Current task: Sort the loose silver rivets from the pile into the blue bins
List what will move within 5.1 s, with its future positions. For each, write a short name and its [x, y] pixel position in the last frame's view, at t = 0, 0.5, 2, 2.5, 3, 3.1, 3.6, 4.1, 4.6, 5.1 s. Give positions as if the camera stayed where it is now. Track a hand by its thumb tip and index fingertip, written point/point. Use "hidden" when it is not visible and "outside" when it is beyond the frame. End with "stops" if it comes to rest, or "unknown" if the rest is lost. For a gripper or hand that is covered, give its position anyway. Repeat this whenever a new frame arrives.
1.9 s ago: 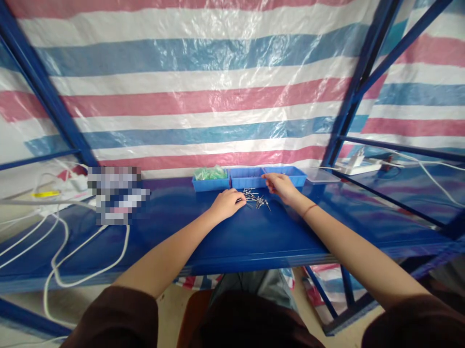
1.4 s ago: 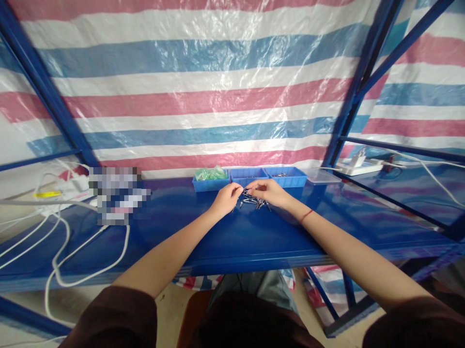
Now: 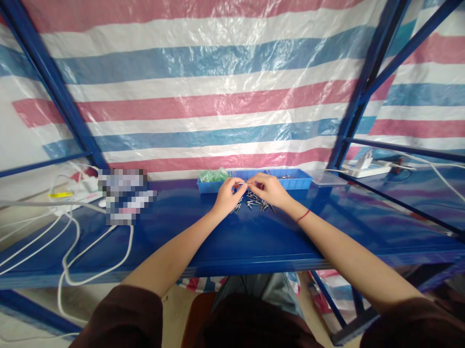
silver rivet: [245, 183] [290, 170] hidden hidden hidden hidden hidden hidden hidden hidden
silver rivet: hidden hidden [244, 184] [246, 183] [245, 184] [245, 184] [284, 169] hidden hidden hidden
left hand: [245, 186]/[244, 185] [242, 199]/[235, 200] [243, 186]/[244, 188] [248, 188]/[249, 189] [246, 186]/[245, 184] [247, 186]/[244, 185] [252, 207]/[249, 201] [248, 202]/[249, 203] [243, 195]/[248, 196] [244, 191]/[247, 190]
right hand: [249, 186]/[246, 188] [287, 170]/[287, 173] [247, 185]/[245, 186] [247, 184]/[246, 183] [249, 185]/[247, 185] [248, 187]/[247, 188] [282, 166]/[283, 172] [265, 174]/[265, 179] [254, 193]/[250, 193] [248, 188]/[248, 189]

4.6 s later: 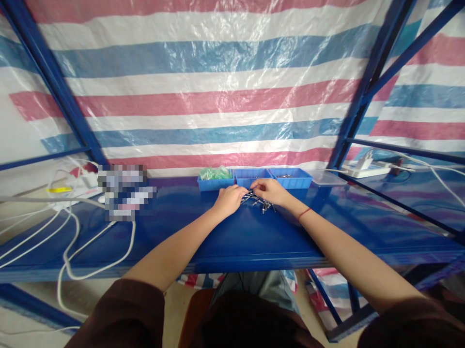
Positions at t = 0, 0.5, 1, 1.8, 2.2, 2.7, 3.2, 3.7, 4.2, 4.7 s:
silver rivet: [246, 191] [247, 186] [248, 186] [278, 171] hidden hidden hidden hidden hidden hidden
silver rivet: hidden hidden hidden hidden hidden [245, 190] [247, 184] [247, 184] [252, 179] [284, 166]
left hand: [243, 193]/[248, 194] [245, 189]/[248, 188] [247, 188]/[247, 188] [249, 199]/[247, 196] [244, 196]/[244, 199] [243, 190]/[244, 194] [246, 184]/[245, 186] [246, 184]/[246, 184] [248, 189]/[248, 190] [242, 206]/[242, 208]
right hand: [255, 191]/[250, 191] [248, 186]/[248, 187] [251, 187]/[250, 188] [276, 171]/[279, 175] [262, 178]/[261, 182] [254, 190]/[252, 191] [248, 186]/[247, 188] [247, 188]/[249, 190] [253, 177]/[253, 179] [283, 170]/[283, 167]

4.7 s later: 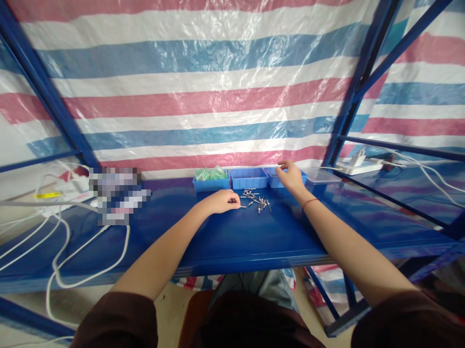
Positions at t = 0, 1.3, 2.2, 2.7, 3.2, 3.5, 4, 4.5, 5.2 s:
silver rivet: [242, 207] [242, 181] [244, 179] [278, 161] hidden hidden hidden hidden hidden
silver rivet: hidden hidden hidden hidden [241, 196] [244, 189] [243, 186] [243, 183] hidden
left hand: [239, 206]/[239, 208] [242, 184]/[241, 182] [240, 183]/[241, 181] [240, 195]/[243, 194] [240, 194]/[240, 197] [243, 189]/[244, 187] [243, 186]/[243, 187] [241, 185]/[241, 185] [230, 195]/[231, 191]
right hand: [278, 170]/[279, 166] [243, 185]/[241, 186] [245, 180]/[248, 179] [277, 164]/[276, 162] [255, 183]/[253, 185] [245, 194]/[244, 198] [243, 191]/[245, 196] [245, 184]/[246, 183] [287, 164]/[293, 160]

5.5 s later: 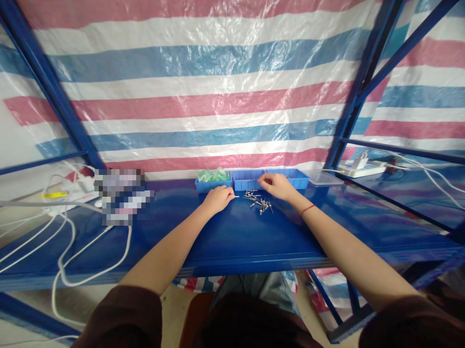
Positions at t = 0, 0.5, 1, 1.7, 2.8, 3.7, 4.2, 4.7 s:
silver rivet: [236, 197] [245, 190] [245, 188] [248, 184] hidden hidden hidden hidden
silver rivet: hidden hidden hidden hidden [244, 188] [248, 185] [267, 172] [268, 172]
left hand: [233, 195]/[233, 198] [244, 189]/[245, 188] [245, 188]/[243, 187] [245, 190]/[245, 186] [241, 190]/[241, 193] [244, 188]/[244, 187] [254, 199]/[255, 195] [258, 212]/[260, 214]
right hand: [259, 182]/[260, 185] [245, 195]/[248, 200] [245, 194]/[247, 198] [251, 183]/[251, 189] [248, 190]/[248, 190] [250, 186]/[249, 187] [267, 174]/[267, 180] [268, 172]/[267, 179]

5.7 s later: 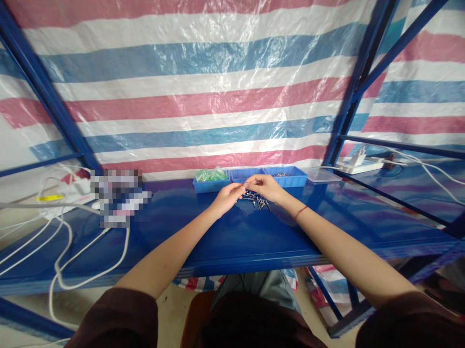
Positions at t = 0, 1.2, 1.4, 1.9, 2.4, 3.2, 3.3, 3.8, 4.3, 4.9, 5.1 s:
silver rivet: [245, 187] [269, 172] hidden hidden hidden hidden hidden hidden hidden hidden hidden
silver rivet: hidden hidden [242, 196] [244, 189] [245, 188] [278, 175] hidden hidden hidden hidden hidden
silver rivet: hidden hidden hidden hidden hidden [249, 203] [249, 203] [244, 190] [244, 188] [245, 182] [250, 180]
left hand: [244, 188]/[246, 189] [249, 205]/[251, 206] [243, 199]/[246, 195] [242, 191]/[244, 186] [245, 191]/[244, 190] [245, 202]/[246, 203] [245, 201]/[245, 203] [242, 189]/[243, 187] [243, 187]/[243, 187] [239, 185]/[241, 185] [243, 188]/[245, 189]
right hand: [244, 186]/[245, 187] [268, 173]/[268, 175] [258, 188]/[254, 189] [244, 190]/[244, 191] [247, 188]/[246, 189] [278, 168]/[279, 172] [269, 172]/[269, 176] [245, 194]/[244, 197] [244, 194]/[244, 196] [247, 183]/[248, 184] [251, 179]/[254, 185]

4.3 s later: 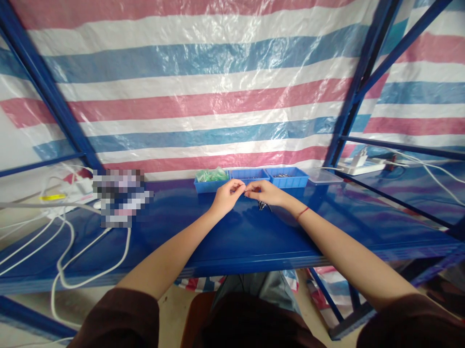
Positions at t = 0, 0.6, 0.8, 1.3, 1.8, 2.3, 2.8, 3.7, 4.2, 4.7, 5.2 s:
silver rivet: [245, 189] [247, 182] [251, 181] hidden hidden hidden hidden hidden hidden hidden hidden
silver rivet: hidden hidden hidden hidden [249, 198] [245, 188] [244, 186] [248, 182] [249, 182] [276, 163] hidden
left hand: [244, 188]/[244, 188] [240, 185]/[242, 185] [244, 189]/[246, 189] [261, 212]/[264, 210] [247, 202]/[251, 202] [247, 190]/[244, 183] [244, 185]/[243, 186] [245, 188]/[245, 189] [244, 188]/[246, 191] [244, 195]/[244, 193] [240, 195]/[241, 199]
right hand: [246, 195]/[245, 196] [249, 183]/[249, 184] [252, 179]/[255, 185] [284, 169]/[292, 163] [260, 185]/[257, 184] [246, 194]/[250, 200] [246, 190]/[247, 196] [248, 185]/[249, 182] [250, 188]/[249, 183] [276, 167]/[273, 167] [254, 185]/[252, 183]

